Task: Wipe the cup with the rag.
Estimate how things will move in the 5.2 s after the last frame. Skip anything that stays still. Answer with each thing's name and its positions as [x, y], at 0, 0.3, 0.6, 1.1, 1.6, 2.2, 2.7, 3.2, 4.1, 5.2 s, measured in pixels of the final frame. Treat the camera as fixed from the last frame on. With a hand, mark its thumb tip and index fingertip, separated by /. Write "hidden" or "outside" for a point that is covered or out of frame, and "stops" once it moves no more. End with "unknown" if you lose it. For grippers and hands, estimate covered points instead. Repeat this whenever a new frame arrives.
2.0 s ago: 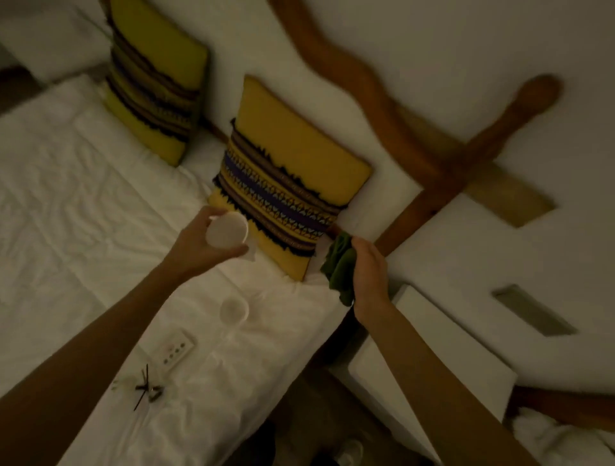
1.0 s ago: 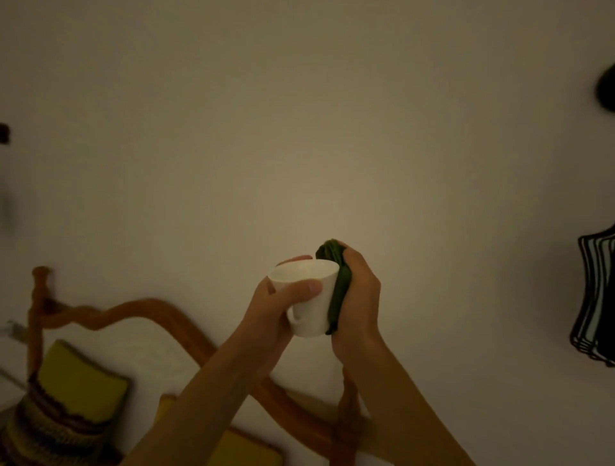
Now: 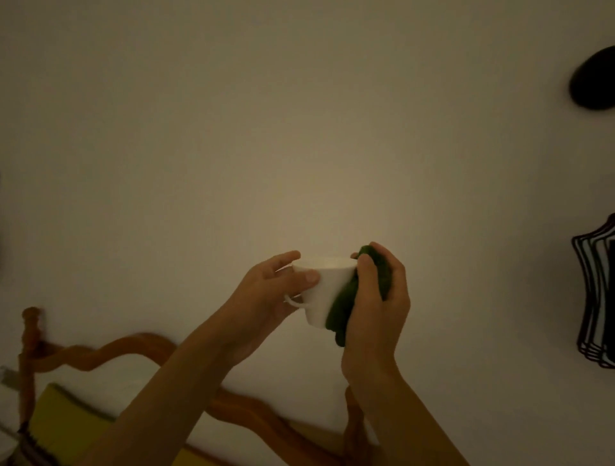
white ceramic cup: [325, 290] [317, 288] [314, 303] [322, 321] [330, 319] [314, 323] [300, 332] [287, 340] [284, 368] [277, 333]
dark green rag: [354, 293] [350, 303] [344, 318] [332, 352] [340, 342] [332, 345] [319, 379] [305, 412] [315, 382] [319, 339]
left hand: [323, 283]/[314, 257] [285, 240]/[317, 253] [285, 262]/[303, 278] [273, 269]/[281, 275] [327, 281]/[345, 288] [285, 281]/[312, 288] unknown
right hand: [363, 258]/[374, 244] [358, 269]/[375, 247] [358, 270]/[349, 256] [354, 309]/[341, 304] [362, 309]/[373, 289] [350, 296]/[352, 280] unknown

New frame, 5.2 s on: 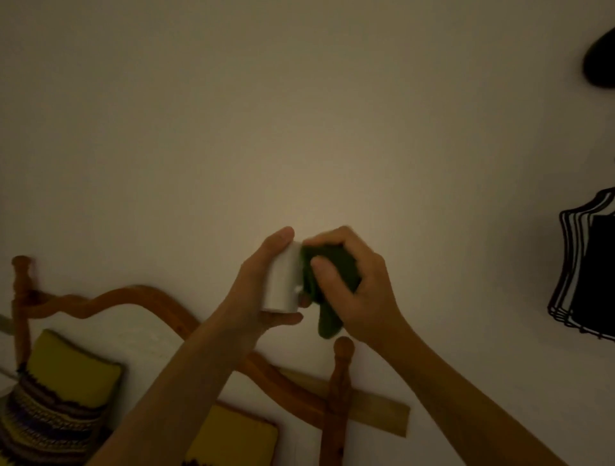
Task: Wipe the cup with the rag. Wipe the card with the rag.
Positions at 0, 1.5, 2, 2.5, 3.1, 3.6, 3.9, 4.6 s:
white ceramic cup: [284, 279] [273, 290] [262, 304] [207, 335] outside outside stops
dark green rag: [329, 281] [325, 280] [308, 309] [245, 365] outside outside outside outside
left hand: [295, 237]/[310, 262] [284, 264]/[286, 267] [252, 288]/[285, 295] [216, 314]/[225, 315] outside outside outside outside
right hand: [315, 259]/[307, 245] [332, 238]/[307, 241] [323, 276]/[301, 273] [260, 337]/[259, 333] outside outside outside outside

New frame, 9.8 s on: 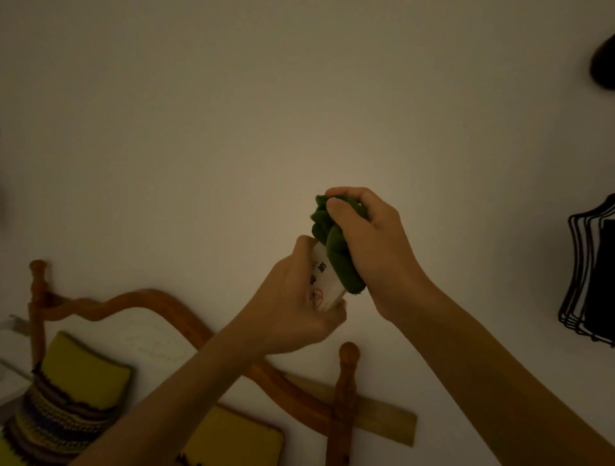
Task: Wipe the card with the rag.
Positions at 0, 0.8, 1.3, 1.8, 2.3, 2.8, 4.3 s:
dark green rag: [337, 242] [358, 246] [342, 237] [324, 280] [347, 264] [323, 252] outside
white no-smoking card: [326, 277] [335, 300] [313, 293] [280, 277] [296, 269] [293, 315] outside
left hand: [358, 308]/[337, 260] [352, 283]/[358, 275] [329, 262]/[334, 272] [274, 240]/[279, 254] [287, 248]/[302, 259] [278, 287]/[290, 299] outside
right hand: [335, 201]/[326, 193] [372, 207]/[363, 208] [342, 207]/[337, 203] [320, 250]/[321, 243] [336, 250]/[343, 241] [327, 230]/[327, 221] outside

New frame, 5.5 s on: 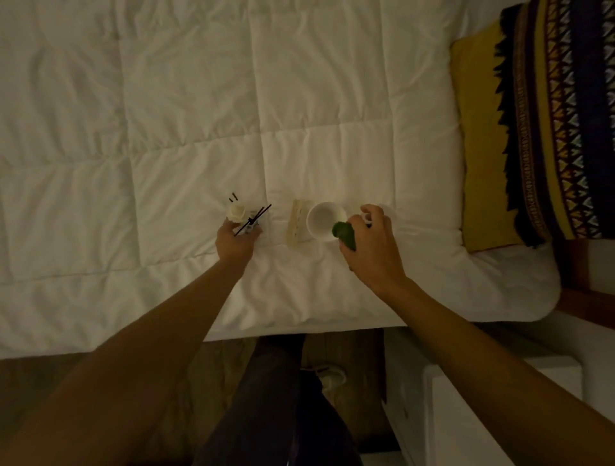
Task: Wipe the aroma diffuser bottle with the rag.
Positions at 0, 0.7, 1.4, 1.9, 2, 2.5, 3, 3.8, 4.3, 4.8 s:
dark green rag: [344, 234] [460, 241] hidden hidden hidden hidden hidden hidden hidden hidden
glass aroma diffuser bottle with reeds and flower: [255, 226] [350, 193] hidden hidden hidden hidden hidden hidden hidden hidden
left hand: [260, 229]/[247, 223] [360, 187]/[361, 171] unknown
right hand: [343, 239]/[351, 228] [467, 209]/[471, 206] unknown

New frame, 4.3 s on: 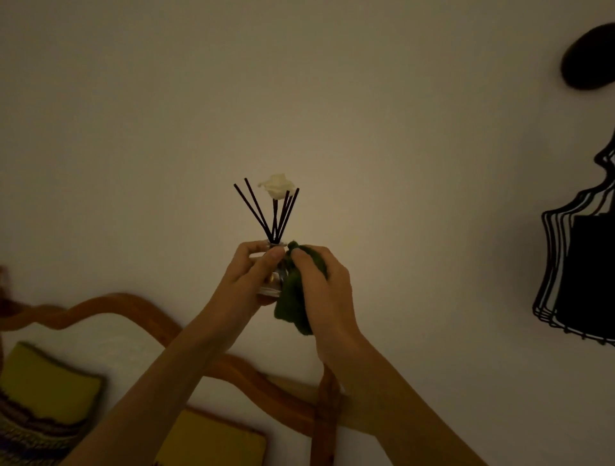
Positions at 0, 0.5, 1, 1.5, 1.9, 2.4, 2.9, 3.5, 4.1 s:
dark green rag: [296, 290] [305, 290] [308, 293] [302, 297] [315, 294] [309, 302] [316, 329] [319, 330] [294, 354]
glass aroma diffuser bottle with reeds and flower: [272, 271] [283, 291] [287, 288] [292, 285] [298, 291] [286, 293] [300, 320] [299, 333] [278, 325]
left hand: [281, 249]/[286, 251] [291, 268]/[294, 281] [297, 262]/[298, 261] [273, 247]/[307, 266] [278, 260]/[293, 272] [268, 246]/[294, 264] [257, 257]/[299, 297] [338, 354]/[304, 310] [290, 291]/[293, 304]
right hand: [297, 249]/[291, 249] [312, 260]/[299, 262] [318, 260]/[307, 256] [317, 258]/[309, 255] [328, 265]/[317, 254] [305, 265]/[295, 268] [307, 294]/[291, 295] [313, 312]/[297, 311] [278, 309]/[262, 317]

